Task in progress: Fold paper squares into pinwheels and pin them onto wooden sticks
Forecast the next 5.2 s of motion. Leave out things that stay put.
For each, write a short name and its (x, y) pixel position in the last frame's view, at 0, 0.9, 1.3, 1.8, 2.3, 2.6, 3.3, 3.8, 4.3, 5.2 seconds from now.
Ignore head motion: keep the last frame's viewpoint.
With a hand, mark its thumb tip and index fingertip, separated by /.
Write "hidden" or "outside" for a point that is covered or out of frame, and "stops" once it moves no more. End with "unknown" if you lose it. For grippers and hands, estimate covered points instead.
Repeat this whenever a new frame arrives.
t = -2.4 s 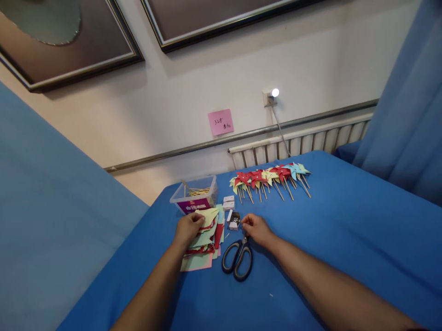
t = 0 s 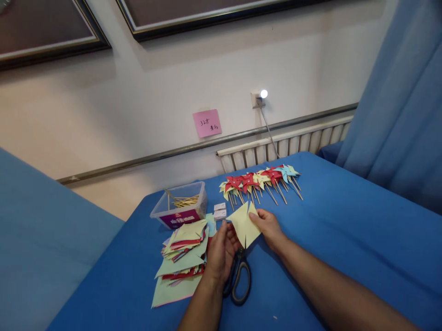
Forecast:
pale yellow pinwheel paper: (244, 224) (234, 227) (236, 228) (239, 232) (240, 221) stops
left hand: (231, 222)/(239, 224) (233, 225)/(232, 221) (235, 226)/(235, 221) (239, 229)/(239, 225) (235, 227)/(237, 217) (240, 227)/(240, 220) (242, 227)/(240, 219) (246, 230)/(242, 223) stops
right hand: (249, 214)/(248, 218) (251, 216)/(249, 221) (252, 223)/(251, 209) (249, 234)/(245, 233) (251, 226)/(250, 227) (250, 227)/(250, 230) (248, 234)/(247, 235) (249, 234)/(249, 237) stops

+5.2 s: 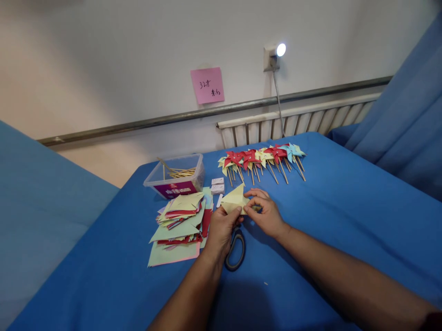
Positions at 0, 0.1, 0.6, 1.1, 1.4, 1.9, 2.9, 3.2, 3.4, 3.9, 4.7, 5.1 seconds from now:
pale yellow pinwheel paper: (236, 200) (236, 201) (242, 214) (245, 219) (246, 202) (246, 201) (245, 201) (246, 202) (245, 203) (244, 204) (236, 204) (233, 203)
left hand: (244, 207)/(240, 203) (242, 207)/(240, 202) (246, 216)/(244, 206) (247, 219)/(245, 211) (242, 207)/(242, 207) (242, 204)/(245, 205) (243, 204)/(244, 206) (242, 204)/(242, 207) (245, 207)/(243, 208) (244, 207)/(242, 210) (238, 205)/(238, 206) (235, 203)/(235, 199)
right hand: (246, 207)/(246, 211) (245, 208)/(246, 211) (253, 195)/(248, 193) (243, 218)/(244, 205) (248, 201)/(251, 194) (249, 201)/(251, 195) (248, 202)/(249, 196) (247, 202)/(251, 196) (247, 202)/(250, 197) (246, 204)/(249, 198) (249, 208)/(249, 189) (244, 220)/(237, 211)

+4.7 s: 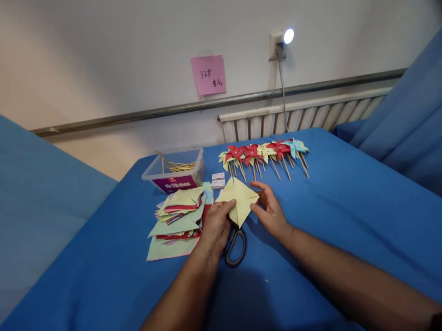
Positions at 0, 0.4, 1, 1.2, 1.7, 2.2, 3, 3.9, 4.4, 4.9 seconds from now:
pale yellow pinwheel paper: (237, 200) (234, 199) (239, 198) (239, 199) (240, 198) (241, 199) (242, 201) (246, 201) (246, 204) (234, 200)
left hand: (239, 201)/(238, 202) (236, 199)/(235, 194) (243, 203)/(243, 203) (243, 203)/(243, 202) (244, 203)/(243, 203) (245, 204)/(243, 203) (244, 206)/(241, 207) (245, 204)/(244, 202) (247, 206)/(247, 200) (233, 201)/(233, 193)
right hand: (251, 204)/(251, 185) (244, 216)/(238, 206) (249, 206)/(250, 209) (249, 206)/(250, 209) (249, 205)/(251, 208) (249, 207)/(250, 209) (249, 200)/(253, 188) (248, 199)/(252, 193) (246, 202)/(250, 196) (246, 215)/(238, 207)

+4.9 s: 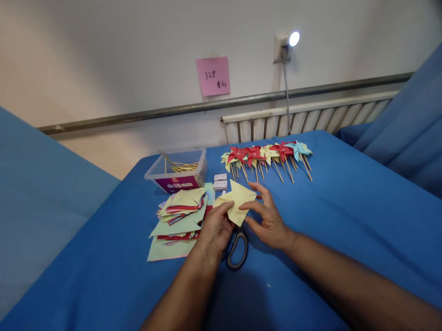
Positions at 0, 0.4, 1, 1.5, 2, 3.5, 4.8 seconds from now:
pale yellow pinwheel paper: (237, 201) (239, 203) (243, 204) (244, 205) (244, 205) (250, 218) (247, 207)
left hand: (235, 203)/(235, 195) (241, 204)/(242, 202) (247, 205)/(246, 200) (248, 206)/(247, 202) (248, 207)/(248, 202) (245, 223)/(249, 218) (249, 207)/(249, 204)
right hand: (249, 218)/(240, 209) (247, 211)/(248, 213) (249, 207)/(252, 211) (250, 207)/(252, 212) (250, 207)/(253, 212) (248, 214)/(249, 194) (251, 203)/(253, 195)

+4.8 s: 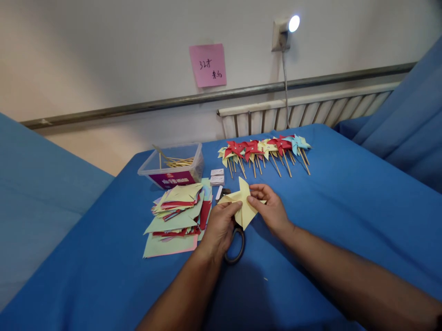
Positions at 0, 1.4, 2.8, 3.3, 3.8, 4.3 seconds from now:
left hand: (245, 202)/(246, 199) (244, 202)/(244, 196) (246, 202)/(243, 194) (245, 202)/(244, 197) (246, 202)/(245, 197) (247, 211)/(247, 210)
right hand: (248, 198)/(250, 190) (247, 201)/(249, 205) (248, 203)/(250, 206) (247, 204)/(248, 207) (247, 203)/(249, 207) (248, 199)/(248, 192)

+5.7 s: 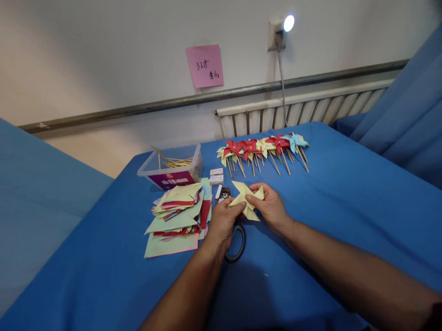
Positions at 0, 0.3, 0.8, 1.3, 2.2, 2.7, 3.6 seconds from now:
pale yellow pinwheel paper: (246, 200) (246, 200) (213, 185) (205, 183) stops
left hand: (248, 202)/(246, 201) (249, 202)/(247, 199) (214, 188)/(212, 180) (205, 187)/(202, 179) (206, 189)/(203, 186) stops
right hand: (246, 196)/(251, 190) (246, 196)/(250, 190) (258, 182)/(259, 182) (245, 195)/(244, 195) (224, 197)/(224, 196) stops

